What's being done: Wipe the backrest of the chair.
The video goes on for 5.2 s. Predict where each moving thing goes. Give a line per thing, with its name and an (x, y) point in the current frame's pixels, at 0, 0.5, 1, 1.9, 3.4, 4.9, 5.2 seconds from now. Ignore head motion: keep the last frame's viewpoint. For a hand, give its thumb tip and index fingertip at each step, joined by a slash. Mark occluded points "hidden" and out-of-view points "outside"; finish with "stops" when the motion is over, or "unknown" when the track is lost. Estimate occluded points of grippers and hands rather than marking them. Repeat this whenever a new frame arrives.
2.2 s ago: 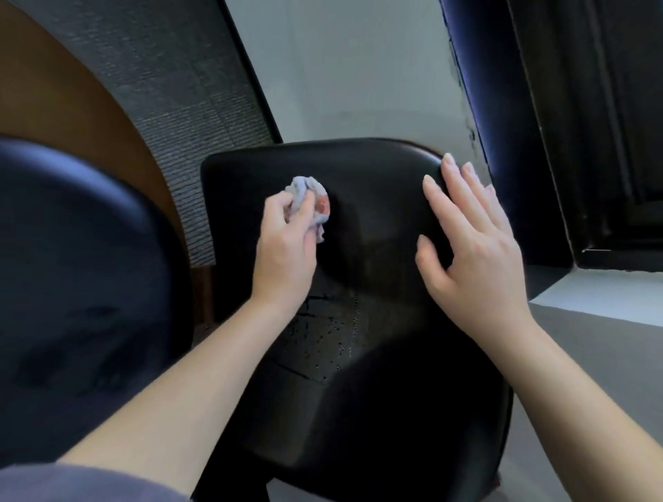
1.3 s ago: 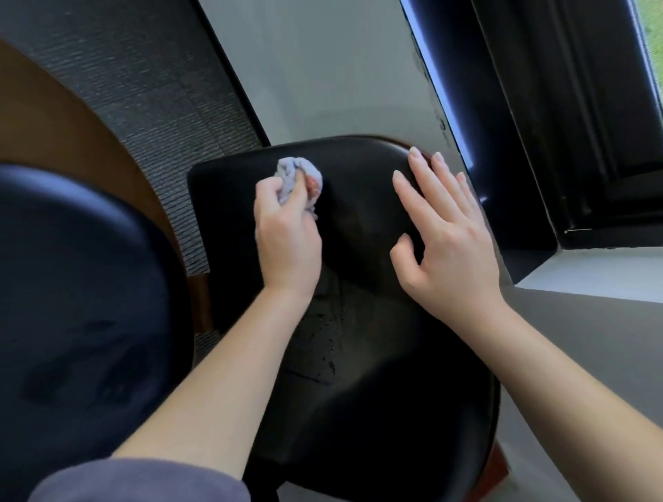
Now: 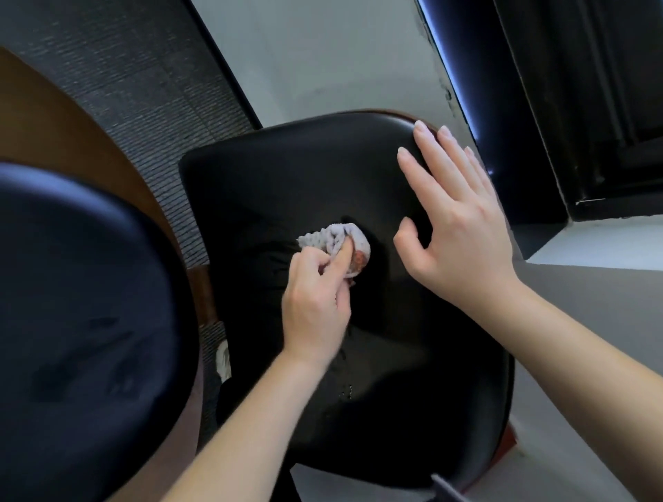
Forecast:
small gray cleaning cloth: (340, 246) (372, 263) (356, 223) (305, 287) (233, 242) (273, 363) (260, 363)
left hand: (333, 268)/(347, 237) (360, 282)/(380, 252) (339, 249)/(353, 213) (304, 300)/(310, 273) (233, 250)/(230, 240) (270, 382)/(276, 360) (260, 380)/(263, 356)
right hand: (413, 214)/(409, 150) (429, 227)/(432, 165) (446, 295)/(460, 240) (401, 316)/(411, 262) (363, 284)/(371, 222) (364, 341)/(360, 287) (336, 349)/(334, 292)

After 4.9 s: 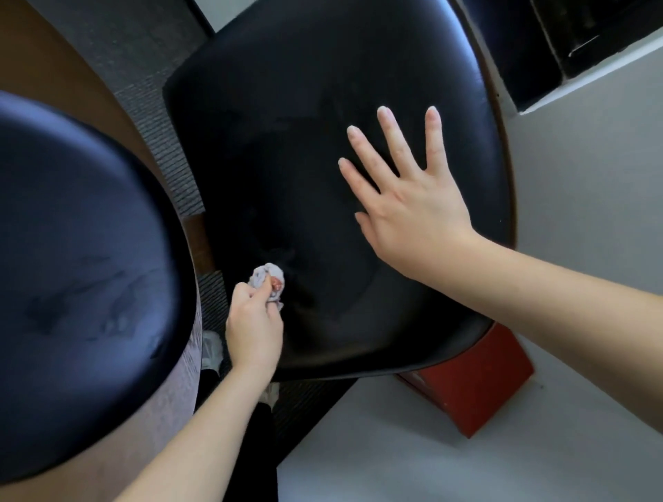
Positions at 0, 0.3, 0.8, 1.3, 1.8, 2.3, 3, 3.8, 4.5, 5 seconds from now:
small gray cleaning cloth: (267, 282) (254, 285) (345, 318) (342, 310) (265, 279) (250, 246) (222, 205) (325, 114) (218, 265) (154, 249)
left hand: (266, 299)/(271, 280) (255, 300)/(258, 279) (331, 342)/(346, 315) (329, 334)/(341, 304) (262, 301)/(269, 280) (247, 262)/(254, 248) (223, 216)/(224, 211) (318, 139)/(327, 106) (199, 287)/(212, 276) (134, 265)/(149, 267)
right hand: (354, 211)/(346, 151) (327, 229)/(320, 165) (336, 233)/(325, 175) (376, 248)/(368, 200) (297, 229)/(282, 183) (307, 205)/(292, 153) (309, 199)/(294, 150) (353, 167)/(350, 102) (266, 276)/(263, 231) (198, 320)/(196, 281)

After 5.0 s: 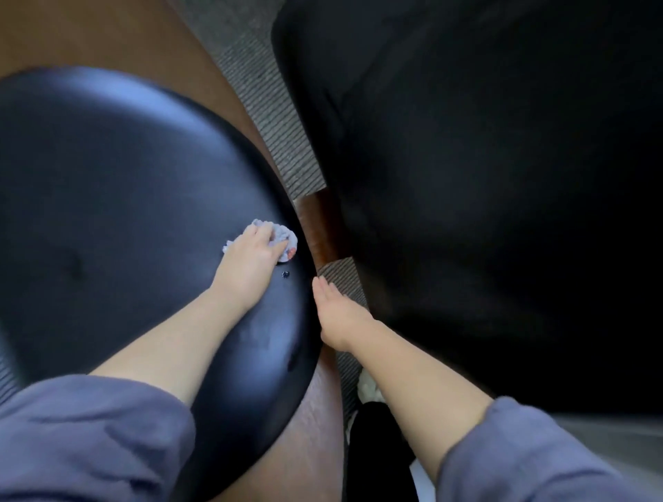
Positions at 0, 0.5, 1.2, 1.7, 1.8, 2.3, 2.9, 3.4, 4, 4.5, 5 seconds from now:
small gray cleaning cloth: (273, 240) (283, 322) (291, 328) (290, 320) (283, 372) (322, 355) (282, 256) (247, 228) (258, 276) (255, 235) (233, 286)
left hand: (255, 261)/(272, 262) (277, 318)/(288, 331) (247, 322)/(238, 257) (246, 320)/(240, 258) (246, 320)/(239, 257) (245, 320)/(239, 258) (213, 312)/(165, 233) stops
right hand: (330, 321)/(319, 274) (322, 327)/(314, 304) (294, 342)/(281, 321) (305, 329)/(290, 321) (300, 383)/(282, 379) (328, 368)/(326, 371) (274, 279)/(260, 261) (249, 245)/(240, 249) (257, 305)/(249, 303) (258, 259)/(257, 250) (246, 296)/(229, 298)

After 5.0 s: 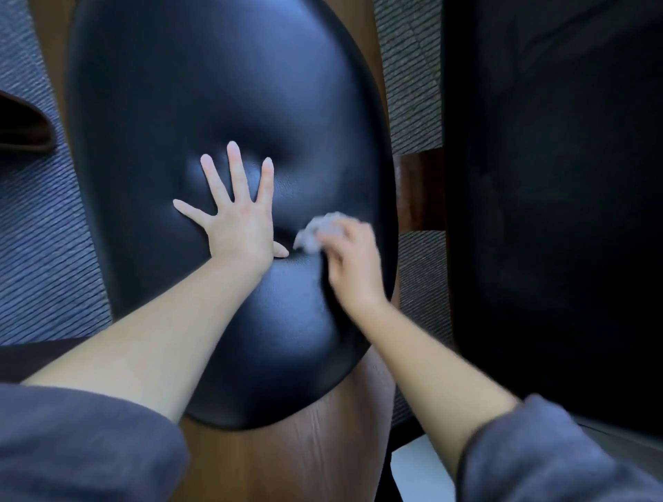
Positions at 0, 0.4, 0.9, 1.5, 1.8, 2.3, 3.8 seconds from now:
small gray cleaning cloth: (320, 232) (363, 282) (383, 342) (363, 295) (412, 314) (328, 290) (228, 175)
left hand: (290, 250)/(264, 157) (312, 256)/(315, 210) (347, 292)/(346, 305) (287, 271)/(280, 251) (394, 313)/(387, 316) (294, 298)/(258, 213) (214, 285)/(112, 213)
right hand: (331, 245)/(314, 243) (367, 278)/(358, 269) (421, 328)/(419, 316) (429, 296)/(424, 276) (446, 285)/(447, 262) (346, 304)/(348, 273) (231, 183)/(220, 178)

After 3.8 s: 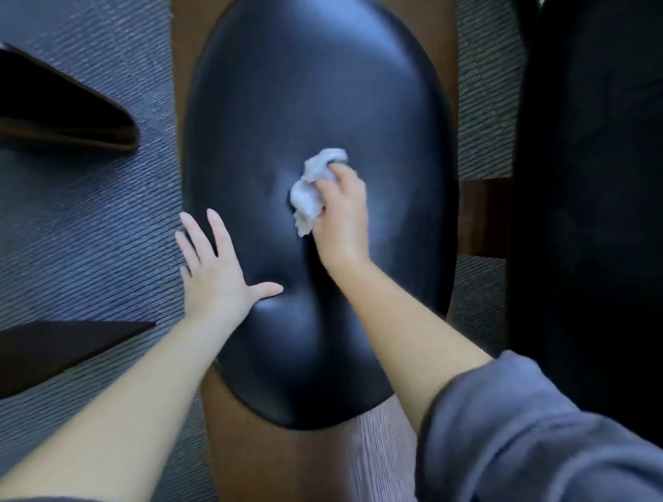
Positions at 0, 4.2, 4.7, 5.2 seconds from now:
small gray cleaning cloth: (315, 188) hidden outside outside
left hand: (284, 287)/(208, 213) (439, 278)/(444, 219) (584, 295)/(641, 204) outside

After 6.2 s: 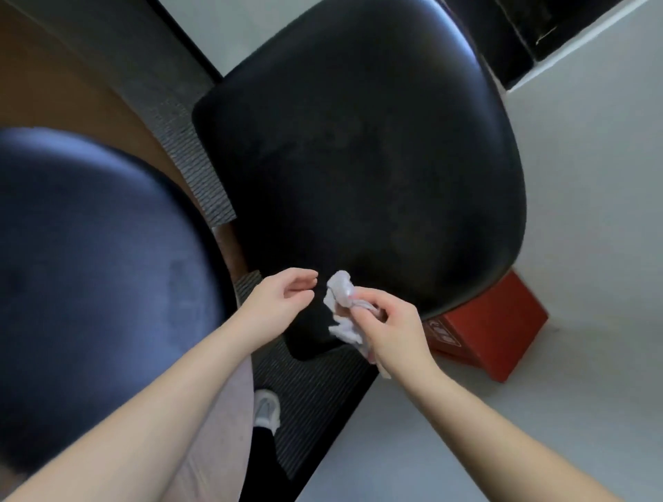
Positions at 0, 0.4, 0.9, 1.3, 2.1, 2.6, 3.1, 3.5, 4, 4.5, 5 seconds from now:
small gray cleaning cloth: (347, 313) (353, 368) (293, 398) (227, 429) (145, 345) (222, 344) (188, 318) (57, 321) (78, 330) (129, 280) (86, 281)
left hand: (309, 296)/(318, 276) (343, 350)/(349, 351) (264, 374)/(255, 380) (165, 424)/(169, 407) (169, 330)/(165, 347) (149, 294)/(181, 253) (109, 252)/(152, 197) (110, 251)/(152, 197) (107, 250)/(150, 200) (83, 259)/(122, 216) (59, 242)/(107, 204)
right hand: (353, 308)/(342, 298) (390, 326)/(380, 318) (358, 385)/(338, 390) (282, 422)/(268, 407) (149, 353)/(158, 344) (216, 348)/(241, 348) (177, 347)/(191, 319) (63, 327)/(58, 320) (78, 349)/(89, 323) (123, 317)/(144, 278) (76, 309)/(92, 278)

